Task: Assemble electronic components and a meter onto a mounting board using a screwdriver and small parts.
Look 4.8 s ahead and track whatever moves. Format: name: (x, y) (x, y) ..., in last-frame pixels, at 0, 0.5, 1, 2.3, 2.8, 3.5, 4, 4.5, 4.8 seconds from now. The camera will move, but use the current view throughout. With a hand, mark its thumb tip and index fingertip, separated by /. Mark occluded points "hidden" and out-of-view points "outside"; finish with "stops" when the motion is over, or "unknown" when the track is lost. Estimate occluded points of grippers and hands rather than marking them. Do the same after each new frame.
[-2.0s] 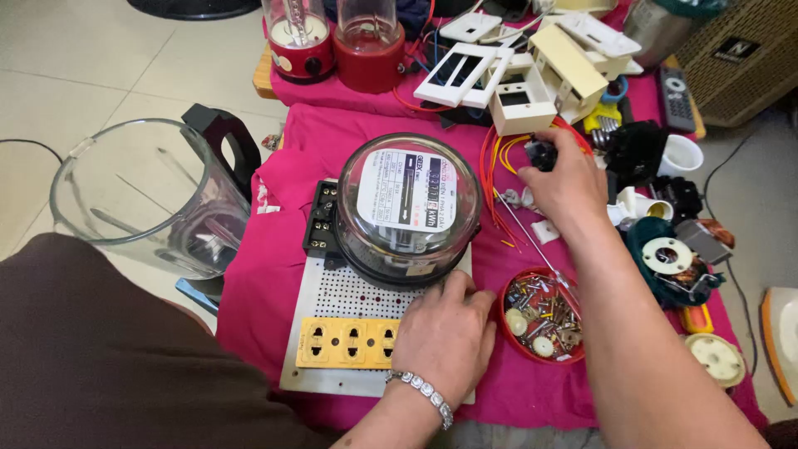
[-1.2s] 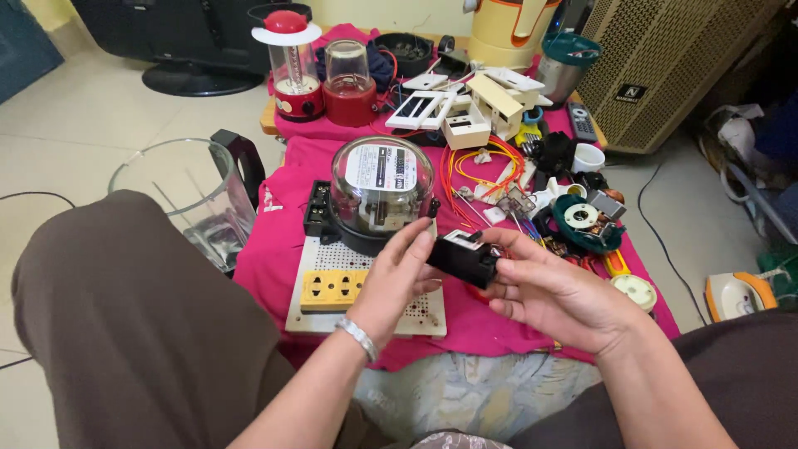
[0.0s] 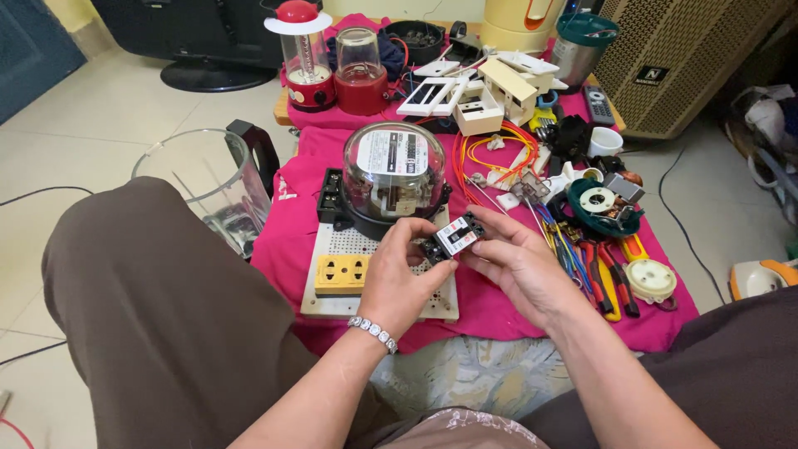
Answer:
black circuit breaker with white label: (454, 237) (446, 241) (457, 247) (429, 278) stops
left hand: (453, 267)/(433, 230) (430, 257)/(430, 217) (455, 286)/(441, 242) (422, 312)/(417, 248) (423, 314)/(416, 250) stops
right hand: (468, 251)/(468, 204) (465, 272)/(462, 225) (474, 251)/(469, 215) (423, 266)/(445, 244) (430, 270)/(436, 249) (427, 273)/(434, 253) (519, 247)/(524, 245) (492, 269)/(494, 260) (512, 275)/(506, 269)

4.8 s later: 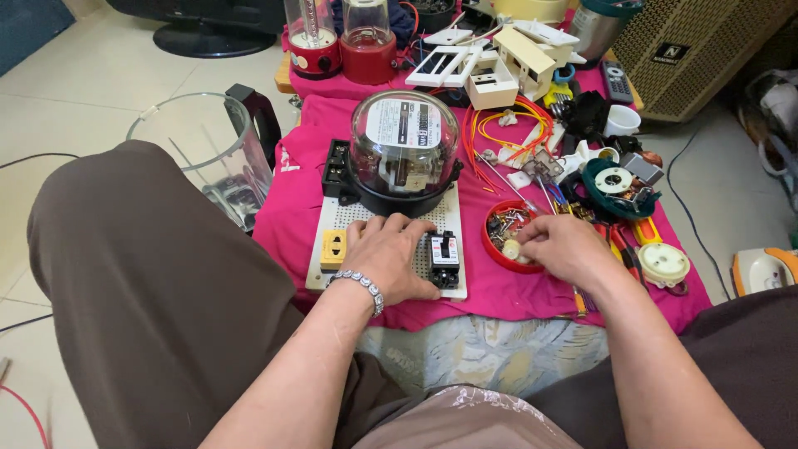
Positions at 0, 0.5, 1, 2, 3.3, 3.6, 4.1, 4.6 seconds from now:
small metal screw: hidden hidden hidden hidden (456, 272) (448, 273) (438, 278) (448, 270)
right hand: (525, 253)/(518, 247) (503, 235)/(498, 231) (510, 234)/(491, 229) (496, 220)/(495, 217) (459, 282)/(458, 270) (458, 281)/(456, 272) (447, 286)/(448, 276) (459, 278)/(458, 266)

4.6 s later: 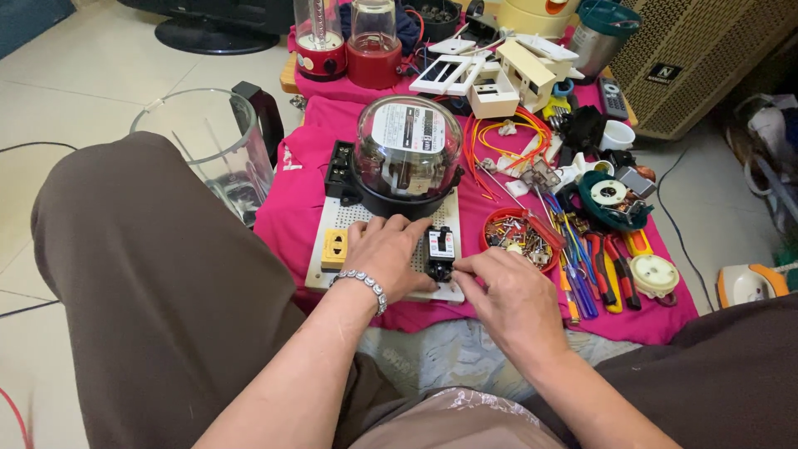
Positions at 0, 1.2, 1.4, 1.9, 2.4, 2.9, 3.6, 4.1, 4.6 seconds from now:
red-handled long screwdriver: (524, 210) (524, 210) (524, 210) (524, 210) (524, 210) (524, 210) (569, 180) (602, 198) (574, 179)
left hand: (430, 289)/(426, 220) (431, 294)/(428, 224) (432, 294)/(429, 225) (432, 294)/(429, 226) (434, 295)/(428, 226) (435, 295)/(429, 226) (447, 294)/(432, 225) stops
right hand: (460, 278)/(460, 267) (454, 285)/(450, 276) (452, 284)/(449, 275) (451, 285)/(447, 281) (452, 288)/(448, 283) (477, 266)/(468, 257) (576, 189)/(585, 186) (669, 166)/(656, 172) (582, 156)/(593, 156)

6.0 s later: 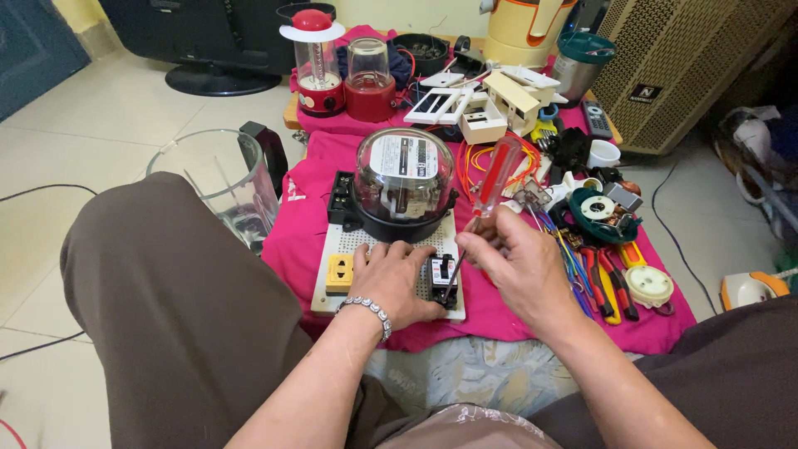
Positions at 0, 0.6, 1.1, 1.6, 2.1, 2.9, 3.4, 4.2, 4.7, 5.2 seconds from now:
black circuit breaker with white label: (443, 278) (450, 283) (460, 290) (443, 285) (445, 281) (442, 276) stops
red-handled long screwdriver: (478, 220) (469, 220) (469, 227) (474, 230) (470, 222) (469, 225) (488, 227) (463, 212) (473, 211) (464, 211)
left hand: (440, 315)/(429, 247) (439, 310)/(426, 244) (436, 314)/(449, 255) (439, 313)/(440, 264) (458, 315)/(450, 262) (456, 301)/(458, 284) (452, 302)/(465, 288) (444, 303)/(464, 280) stops
right hand: (465, 238)/(472, 236) (456, 254)/(455, 248) (458, 260)/(455, 255) (463, 264)/(457, 261) (452, 254)/(452, 251) (454, 264)/(453, 256) (445, 223)/(430, 167) (451, 190)/(438, 175) (460, 191)/(462, 165) (450, 200)/(473, 177)

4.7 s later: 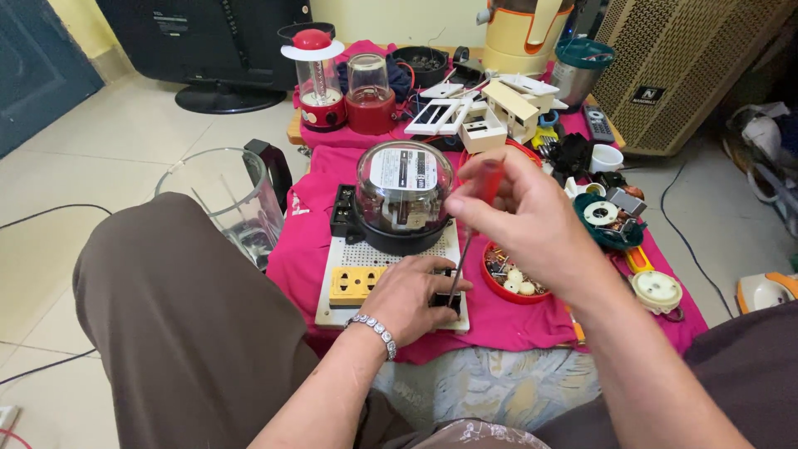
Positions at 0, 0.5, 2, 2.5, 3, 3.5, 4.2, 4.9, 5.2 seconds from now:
red-handled long screwdriver: (473, 228) (462, 229) (462, 234) (471, 238) (462, 247) (463, 243) (464, 246) (468, 242) (457, 246)
right hand: (459, 208)/(460, 182) (450, 217)/(472, 194) (457, 236)/(445, 199) (461, 244)/(450, 214) (449, 258)/(445, 240) (447, 247)/(454, 239) (445, 250)/(461, 236) (456, 248)/(451, 206) (452, 253)/(442, 228)

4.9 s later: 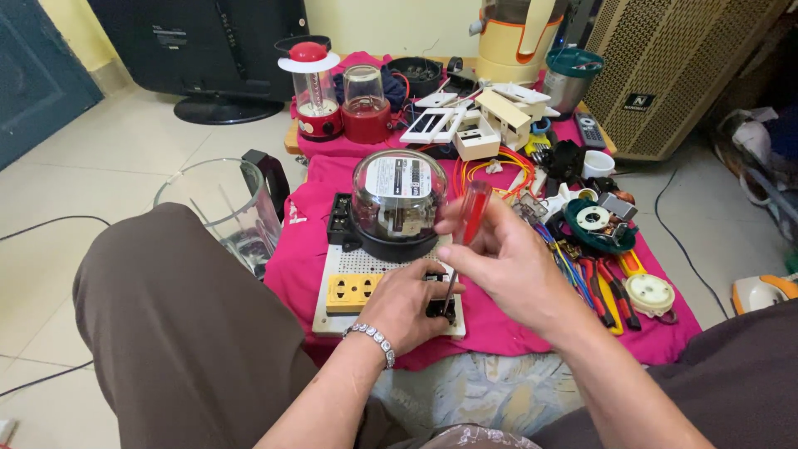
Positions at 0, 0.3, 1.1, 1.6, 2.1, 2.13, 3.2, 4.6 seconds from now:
red-handled long screwdriver: (463, 248) (451, 252) (458, 248) (464, 245) (468, 248) (466, 249) (458, 250) (444, 251)
left hand: (440, 326)/(460, 292) (441, 326)/(459, 293) (441, 324)/(460, 293) (444, 330)/(459, 292) (444, 341)/(447, 265) (444, 342)/(447, 266) (443, 338)/(446, 271) (439, 336)/(443, 271)
right hand: (451, 254)/(445, 213) (446, 258)/(437, 234) (441, 251)/(446, 233) (449, 251)/(456, 226) (455, 248)/(458, 224) (452, 251)/(455, 227) (436, 192)/(421, 146) (420, 199)/(403, 163)

